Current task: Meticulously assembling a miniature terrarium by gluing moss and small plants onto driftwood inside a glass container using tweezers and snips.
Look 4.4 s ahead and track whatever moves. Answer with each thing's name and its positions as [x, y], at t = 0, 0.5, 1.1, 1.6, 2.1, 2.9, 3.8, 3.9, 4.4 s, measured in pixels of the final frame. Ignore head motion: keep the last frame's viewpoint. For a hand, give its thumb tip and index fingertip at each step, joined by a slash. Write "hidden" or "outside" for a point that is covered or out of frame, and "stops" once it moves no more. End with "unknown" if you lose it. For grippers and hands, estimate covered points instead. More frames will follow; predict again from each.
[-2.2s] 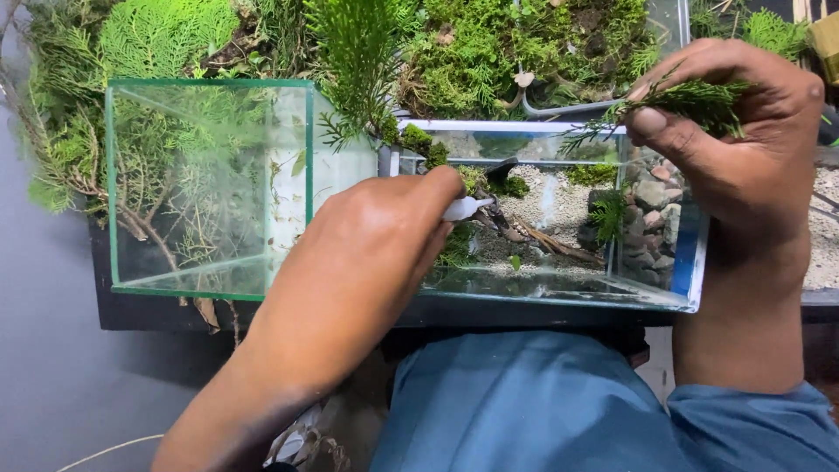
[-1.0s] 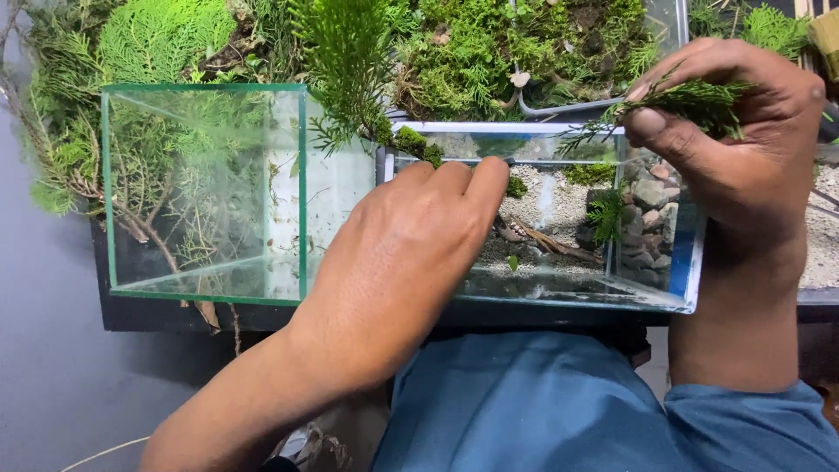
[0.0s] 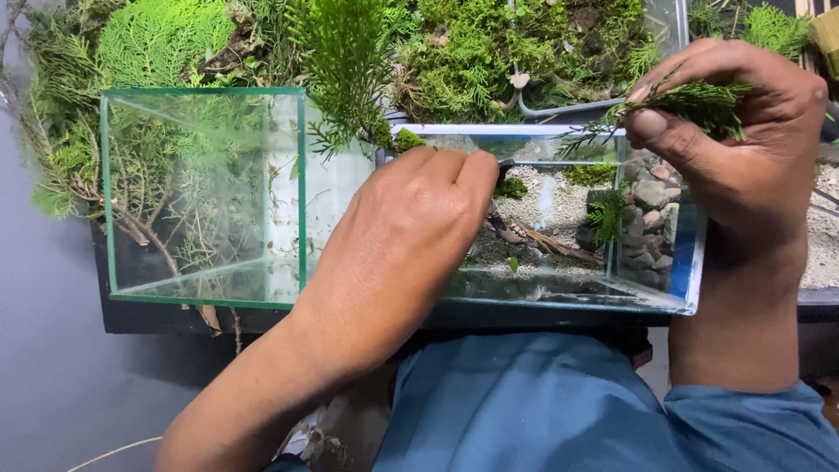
white glue bottle: hidden hidden hidden hidden hidden [414, 277] [316, 281] [312, 277] [313, 265]
dark green conifer sprig: [675, 105] [674, 107] [626, 139] [557, 146] [530, 161] [482, 188] [474, 187] stops
left hand: [435, 219]/[458, 220] [436, 218]/[457, 222] [447, 214]/[460, 219] [450, 215]/[464, 227] [443, 220]/[463, 227] [409, 298]/[394, 269] [311, 311]/[254, 292] [306, 308]/[251, 287] [307, 292]/[253, 271]
right hand: [629, 111]/[650, 96] [628, 109]/[652, 99] [588, 161]/[599, 134] [543, 168]/[545, 137] [524, 179]/[528, 157] [516, 190]/[488, 179] [526, 172]/[481, 176] [519, 172]/[480, 177] [517, 175]/[481, 179]

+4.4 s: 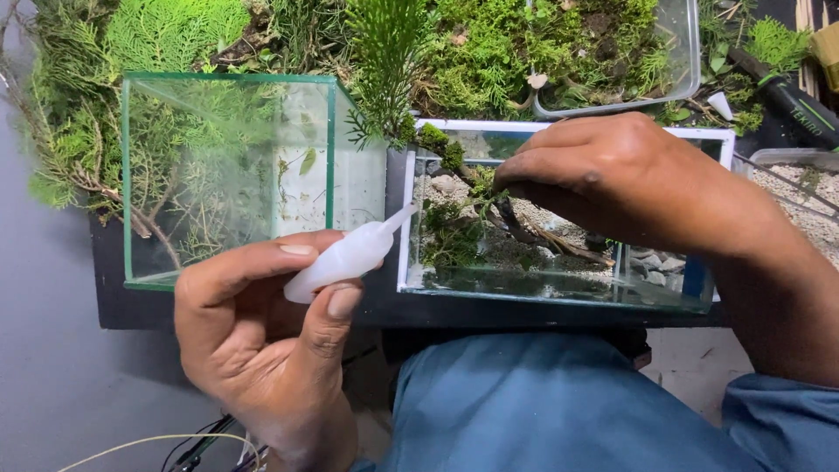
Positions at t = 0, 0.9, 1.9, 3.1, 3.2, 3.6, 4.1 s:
white glue bottle: [349, 257] [347, 243] stops
dark green conifer sprig: [492, 191] [483, 194] [482, 194] [483, 193] [482, 193] [475, 203] [478, 208]
left hand: [344, 284]/[288, 262] [345, 269]/[288, 247] [349, 264]/[290, 243] [352, 262]/[296, 242] stops
right hand: [537, 175]/[502, 178] [536, 176]/[492, 176] [530, 184]/[492, 175] [534, 181]/[499, 176] [535, 180]/[499, 176] [520, 189]/[487, 181] [509, 202]/[490, 195]

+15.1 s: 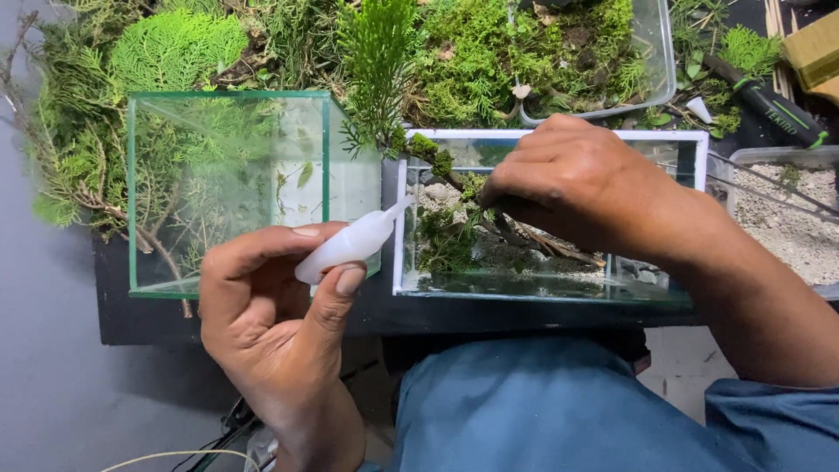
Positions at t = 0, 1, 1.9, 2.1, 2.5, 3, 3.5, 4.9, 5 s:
white glue bottle: [353, 241] [352, 241] [349, 240] [349, 240] [347, 241] [346, 241] [344, 236] [391, 287] [388, 304]
dark green conifer sprig: [476, 215] [476, 212] [501, 198] [509, 197] stops
left hand: [355, 265]/[301, 242] [352, 264]/[299, 242] [349, 266]/[298, 237] [351, 267]/[298, 239] [347, 267]/[296, 241] [348, 266]/[295, 239] [361, 263]/[302, 225] [416, 283]/[432, 256] [409, 297]/[431, 269]
right hand: [492, 199]/[491, 204] [493, 205]/[486, 202] [504, 223]/[482, 184] [521, 220]/[484, 186] [582, 144]/[557, 102] [596, 135]/[604, 103] [804, 125]/[798, 96] [803, 135]/[815, 115] [813, 127]/[823, 98]

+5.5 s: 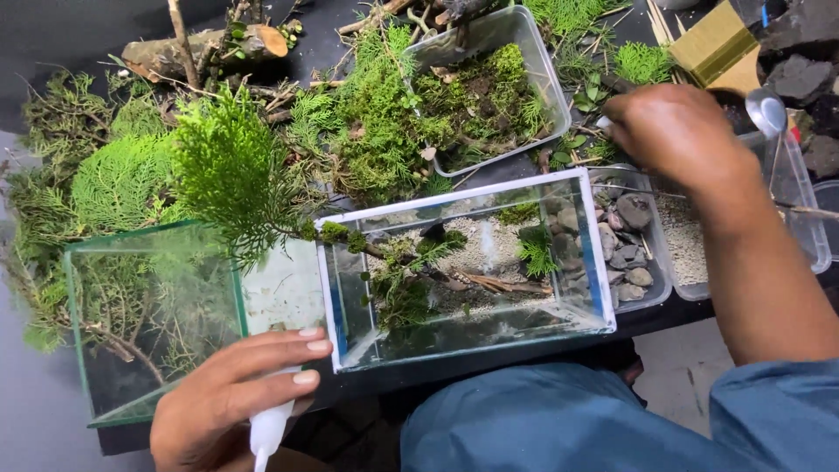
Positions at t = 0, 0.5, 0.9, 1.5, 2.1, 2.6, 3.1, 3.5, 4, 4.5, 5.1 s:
white glue bottle: [269, 426] [261, 420] [255, 426] [251, 423] [250, 421] [250, 422] [249, 422] [249, 422] [249, 421] [248, 389] [414, 374]
small white conical cap: [604, 123] [596, 152] hidden hidden hidden hidden hidden hidden hidden hidden hidden
tiny green plant cutting: hidden hidden hidden hidden hidden hidden hidden hidden hidden [601, 128] [475, 326]
left hand: [302, 413]/[312, 379] [277, 445]/[311, 382] [300, 406]/[307, 379] [300, 404]/[304, 379] [297, 400]/[302, 377] [296, 400]/[303, 378] [298, 401]/[303, 376] [296, 399]/[302, 377] [297, 400]/[303, 375] [293, 382]/[305, 363] [457, 356]/[454, 329]
right hand: [615, 136]/[613, 126] [608, 147]/[604, 115] [616, 118]/[582, 91] [638, 56]/[634, 48] [597, 114]/[580, 100] [619, 74]/[613, 51] [615, 98]/[603, 74] [584, 149]/[577, 141] [603, 136]/[599, 126] [608, 140]/[599, 120] [499, 331]/[497, 300]

